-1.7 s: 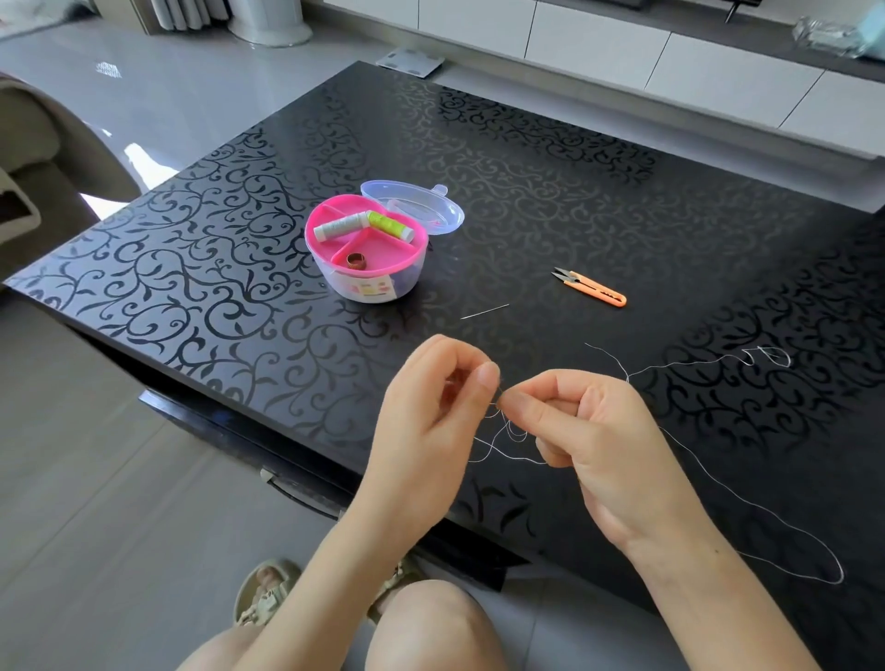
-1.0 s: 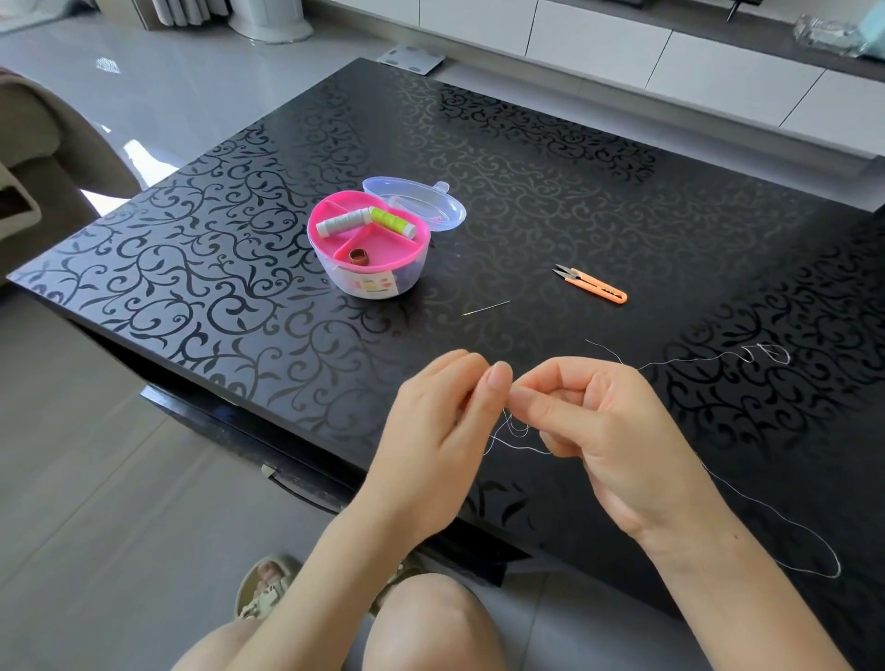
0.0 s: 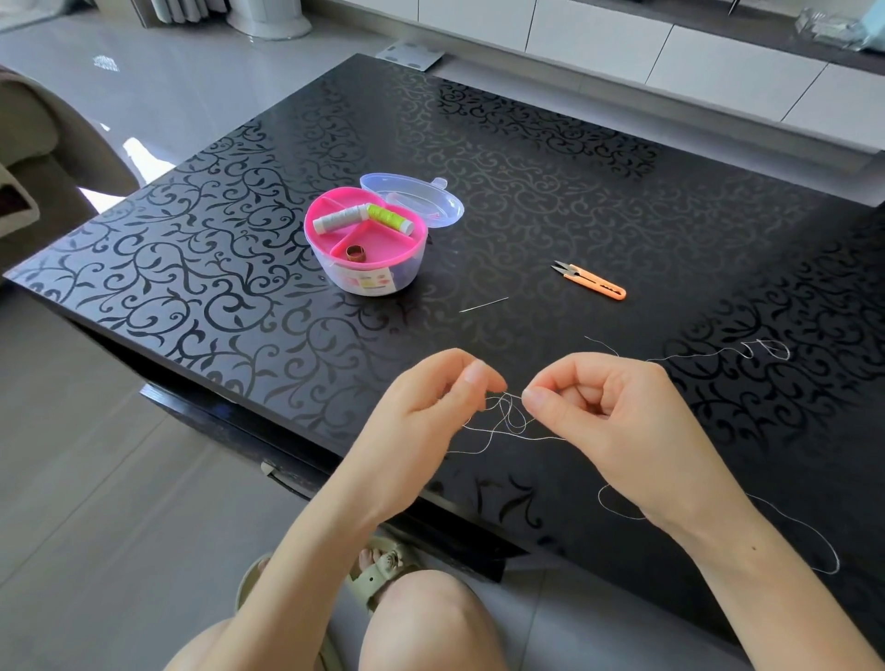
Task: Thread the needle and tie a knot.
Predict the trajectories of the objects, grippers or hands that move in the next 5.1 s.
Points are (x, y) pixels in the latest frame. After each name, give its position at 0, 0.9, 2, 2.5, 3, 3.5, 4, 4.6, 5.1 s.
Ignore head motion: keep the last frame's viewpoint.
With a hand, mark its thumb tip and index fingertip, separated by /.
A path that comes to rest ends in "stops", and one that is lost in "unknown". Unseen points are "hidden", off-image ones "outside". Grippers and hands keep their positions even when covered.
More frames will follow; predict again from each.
sewing needle: (484, 304) (488, 303) (482, 385) (490, 390) (497, 401) (496, 407) stops
long white thread: (513, 408) (553, 415) (522, 404) (509, 399) (510, 401) stops
left hand: (488, 365)/(511, 392) (474, 286)/(470, 281) (484, 376)/(499, 361) (494, 383)/(502, 377) (506, 395)/(515, 389) (505, 400)/(510, 396) stops
right hand: (518, 393)/(523, 415) (547, 351)/(566, 364) (520, 350)/(526, 362) (507, 372)/(510, 381) (506, 380)/(515, 392) (504, 384)/(513, 395) stops

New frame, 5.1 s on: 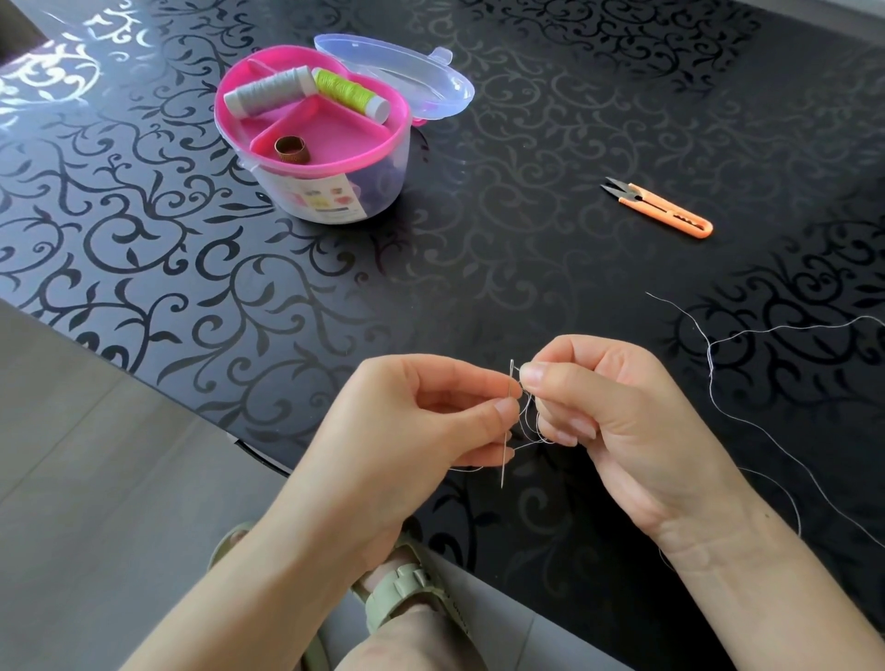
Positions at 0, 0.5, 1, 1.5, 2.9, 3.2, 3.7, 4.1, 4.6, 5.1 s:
sewing needle: (506, 425) (509, 427) (507, 426) (507, 427) hidden (472, 351) (452, 331) (442, 328) (465, 338) (429, 323)
long white thread: (528, 416) (530, 416) (529, 416) (529, 417) (509, 425) (515, 422) (513, 415) (517, 403) (512, 418) (510, 408)
left hand: (524, 407)/(536, 397) (531, 408)/(543, 397) (527, 406)/(537, 400) (527, 408)/(537, 401) (528, 335)/(494, 416) (509, 363)/(499, 412) (475, 360)/(477, 396) (483, 328)/(497, 381) (498, 372)/(503, 404) (447, 366)/(452, 389)
right hand: (519, 379)/(539, 404) (516, 379)/(536, 402) (520, 377)/(544, 402) (522, 378)/(540, 405) (488, 397)/(492, 409) (496, 393)/(492, 399) (503, 388)/(509, 403) (521, 374)/(530, 396) (497, 382)/(490, 386) (506, 376)/(503, 404)

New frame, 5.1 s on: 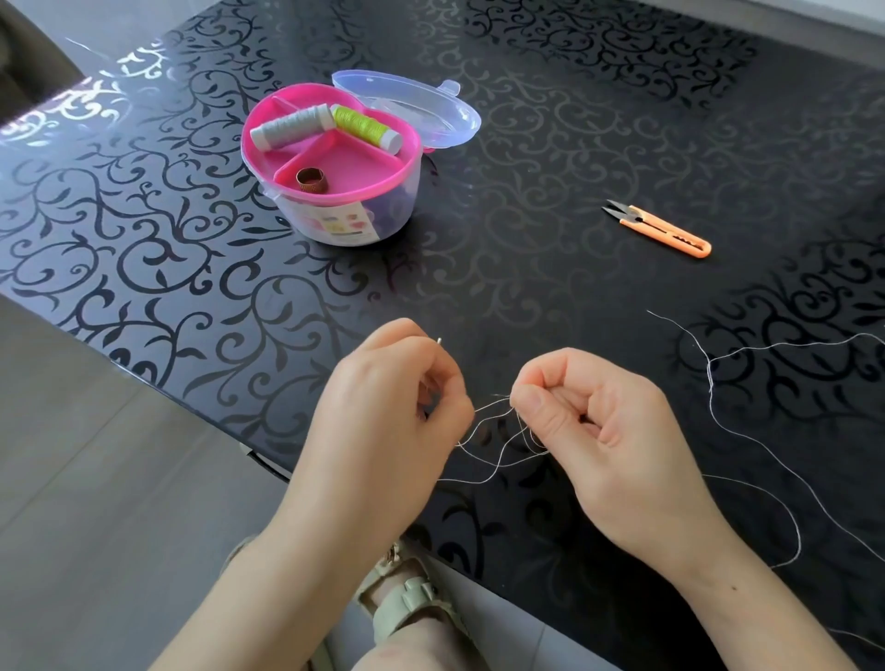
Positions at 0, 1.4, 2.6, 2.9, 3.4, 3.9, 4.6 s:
sewing needle: (438, 342) (526, 301) (515, 272) (478, 216) (527, 257) (496, 269) (452, 287)
long white thread: (514, 422) (591, 285) (665, 317) (660, 290) (559, 314) (488, 400) (503, 388)
left hand: (456, 382)/(460, 404) (607, 321)/(608, 336) (536, 279)/(502, 277) (517, 241)/(505, 262) (556, 274)/(541, 318) (461, 308)/(451, 379) (498, 328)/(509, 344)
right hand: (511, 392)/(508, 419) (582, 291)/(529, 284) (678, 300)/(661, 310) (659, 277)/(640, 291) (558, 281)/(556, 296) (466, 349)/(456, 367) (511, 347)/(504, 372)

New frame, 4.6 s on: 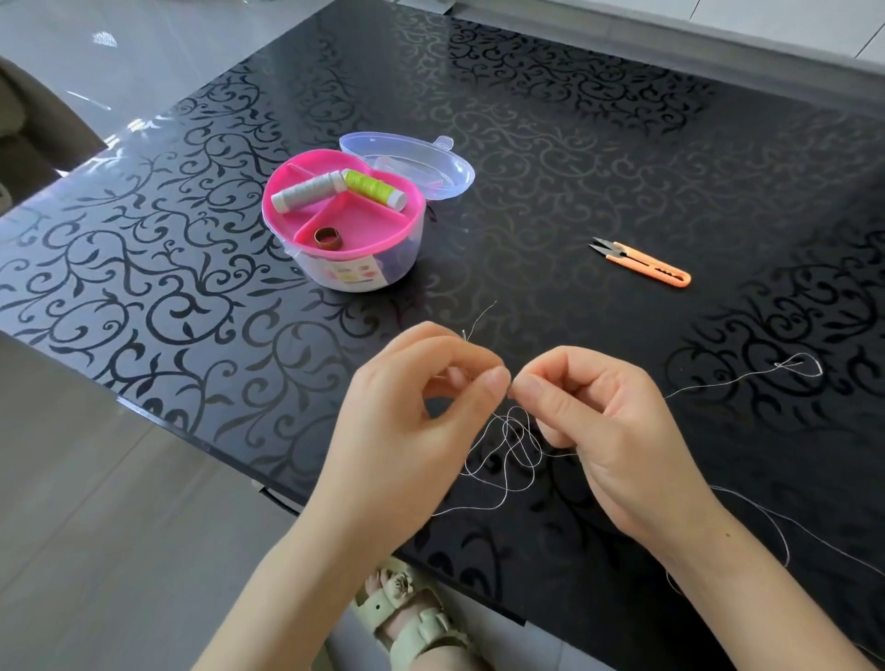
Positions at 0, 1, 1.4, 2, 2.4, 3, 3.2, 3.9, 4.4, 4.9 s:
sewing needle: (463, 335) (472, 358) (475, 366) (488, 357) (484, 354) (477, 350) (475, 348) (503, 350) (501, 353) (498, 356)
long white thread: (513, 422) (517, 425) (526, 422) (532, 431) (521, 433) (524, 427) (525, 428) (528, 430) (533, 440) (525, 428)
left hand: (505, 370)/(516, 383) (493, 338)/(518, 406) (488, 401)/(521, 394) (540, 394)/(547, 396) (505, 371)/(503, 417) (480, 348)/(498, 389) (517, 373)/(525, 386) (510, 367)/(516, 397) (505, 365)/(488, 421) (486, 361)/(520, 390)
right hand: (517, 385)/(512, 408) (506, 384)/(511, 405) (532, 382)/(528, 390) (530, 393)/(529, 409) (506, 401)/(504, 406) (538, 393)/(528, 402) (534, 387)/(531, 402) (524, 390)/(522, 409) (517, 394)/(514, 416) (533, 387)/(536, 410)

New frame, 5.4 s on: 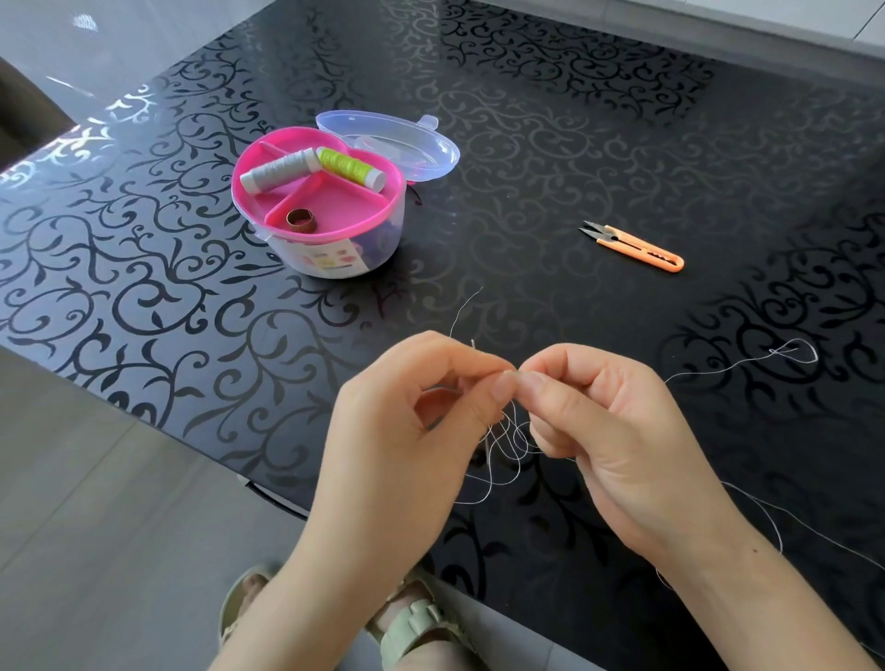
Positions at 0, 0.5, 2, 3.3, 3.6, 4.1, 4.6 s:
sewing needle: (474, 346) hidden (517, 439) (515, 439) (512, 437) (515, 428) (515, 425)
long white thread: (510, 425) (503, 426) (521, 386) (517, 387) (518, 387) (515, 400) (516, 397)
left hand: (519, 377)/(532, 382) (489, 353)/(486, 398) (530, 417)/(542, 399) (541, 416)/(544, 407) (539, 409)/(544, 399) (534, 413)/(541, 401) (533, 410)/(547, 393)
right hand: (513, 377)/(508, 407) (495, 391)/(487, 399) (519, 376)/(517, 389) stops

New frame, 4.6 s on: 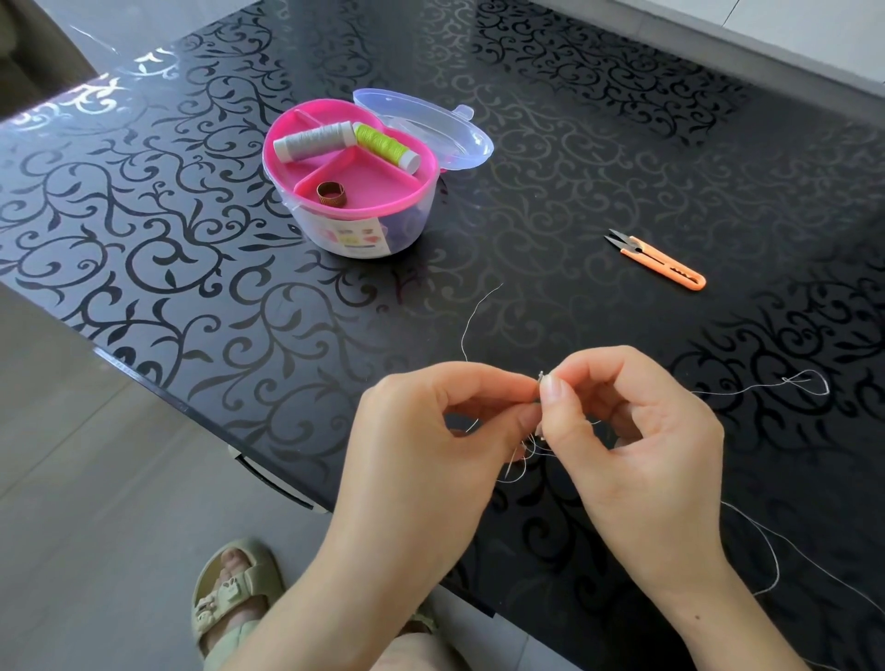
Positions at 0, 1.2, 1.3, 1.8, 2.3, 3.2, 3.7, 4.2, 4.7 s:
sewing needle: (535, 422) (534, 410) (534, 409) (540, 409) (531, 425) (517, 464) (514, 466) (527, 467) (520, 480)
long white thread: (539, 394) (532, 437) (533, 437) (534, 436) (522, 435) (510, 418) (500, 411) (512, 402) (509, 419)
left hand: (555, 410)/(572, 394) (548, 406)/(532, 402) (537, 405)/(507, 400) (546, 396)/(495, 412) (535, 371)/(539, 349) (502, 367)/(505, 382) (468, 373)/(482, 387) (500, 363)/(510, 374) (512, 378)/(512, 398)
right hand: (541, 380)/(538, 392) (548, 374)/(538, 384) (548, 375)/(537, 386) (549, 374)/(534, 400) (539, 379)/(523, 406) (513, 394)/(505, 434) (513, 398)/(508, 445) (526, 392)/(499, 436) (519, 407)/(501, 447)

